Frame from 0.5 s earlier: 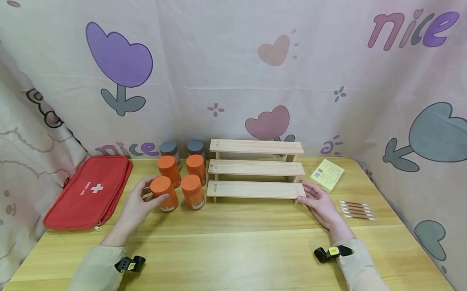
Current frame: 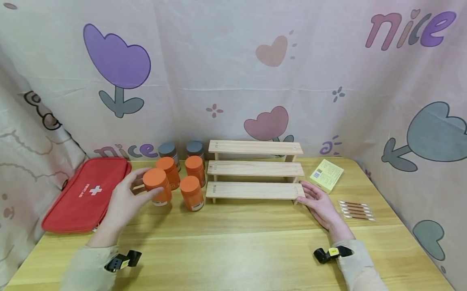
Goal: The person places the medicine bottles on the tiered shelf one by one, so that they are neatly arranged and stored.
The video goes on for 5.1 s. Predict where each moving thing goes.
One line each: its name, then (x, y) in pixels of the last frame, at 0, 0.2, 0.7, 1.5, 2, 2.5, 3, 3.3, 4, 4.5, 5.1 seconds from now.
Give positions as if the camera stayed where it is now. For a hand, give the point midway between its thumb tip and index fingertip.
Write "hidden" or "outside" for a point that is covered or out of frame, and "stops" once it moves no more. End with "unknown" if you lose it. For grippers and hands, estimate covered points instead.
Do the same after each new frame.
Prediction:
orange medicine bottle: (158, 186) (158, 177) (183, 154) (212, 141) (215, 133) stops
left hand: (150, 179) (150, 168) (176, 143) (206, 129) (210, 121) (213, 119) (212, 120) (204, 123) (192, 170) (192, 181) (192, 184)

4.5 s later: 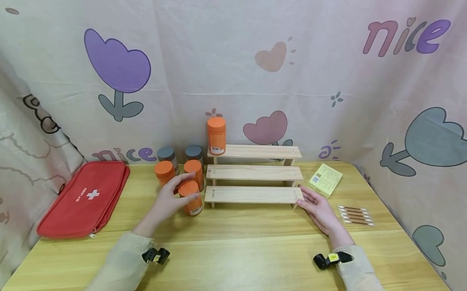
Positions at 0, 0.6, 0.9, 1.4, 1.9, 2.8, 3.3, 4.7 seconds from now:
orange medicine bottle: (190, 198) (191, 197) (190, 197) (191, 197) (191, 197) (202, 182) (229, 168) (255, 138)
left hand: (191, 185) (191, 188) (189, 188) (186, 190) (185, 191) (197, 176) (226, 159) (255, 126)

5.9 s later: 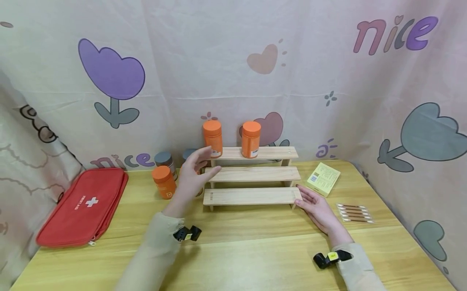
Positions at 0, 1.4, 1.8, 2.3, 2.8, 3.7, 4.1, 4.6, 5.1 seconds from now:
orange medicine bottle: (164, 182) (164, 182) (165, 182) (162, 180) (178, 174) (259, 171) (283, 151) (290, 139) (290, 139)
left hand: (210, 158) (149, 174) (155, 173) (152, 170) (171, 167) (259, 160) (282, 139) (288, 127) (287, 128)

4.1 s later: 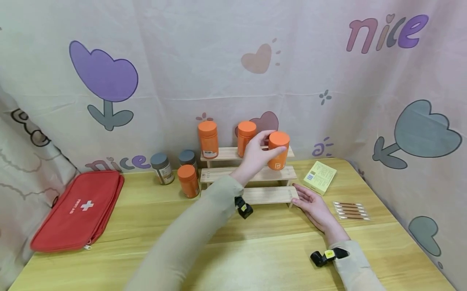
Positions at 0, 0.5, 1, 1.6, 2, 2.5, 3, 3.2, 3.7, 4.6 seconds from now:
orange medicine bottle: (278, 150) (285, 138) stops
orange medicine bottle: (188, 181) (188, 181) (188, 181) (188, 181) (188, 181) (188, 181) (188, 181) (188, 181) (186, 182) (186, 169)
left hand: (277, 138) (283, 127) (282, 128) (268, 147) (239, 160) (199, 169) (174, 167) (176, 171) (179, 175) (177, 162)

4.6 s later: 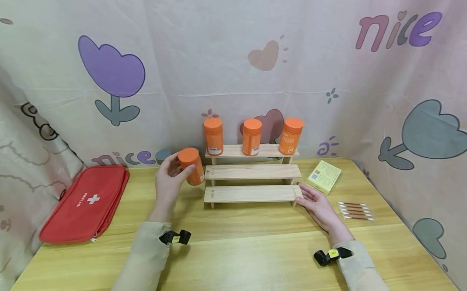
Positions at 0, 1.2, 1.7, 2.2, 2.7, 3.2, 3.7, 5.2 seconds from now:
orange medicine bottle: (192, 166) (213, 160) stops
gray-capped medicine bottle: (163, 155) (163, 155) (163, 155) (168, 163) (168, 165) (169, 173) (177, 180) (252, 167)
left hand: (182, 158) (199, 151) (162, 150) (157, 153) (156, 155) (156, 161) (167, 169) (249, 155)

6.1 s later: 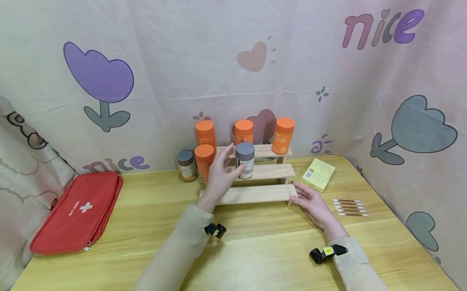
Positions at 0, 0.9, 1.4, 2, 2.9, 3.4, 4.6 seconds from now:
gray-capped medicine bottle: (187, 165) (187, 165) (187, 165) (187, 165) (178, 170) (171, 156) (283, 165)
left hand: (235, 154) (171, 150) (172, 159) (175, 158) (167, 161) (162, 147) (281, 156)

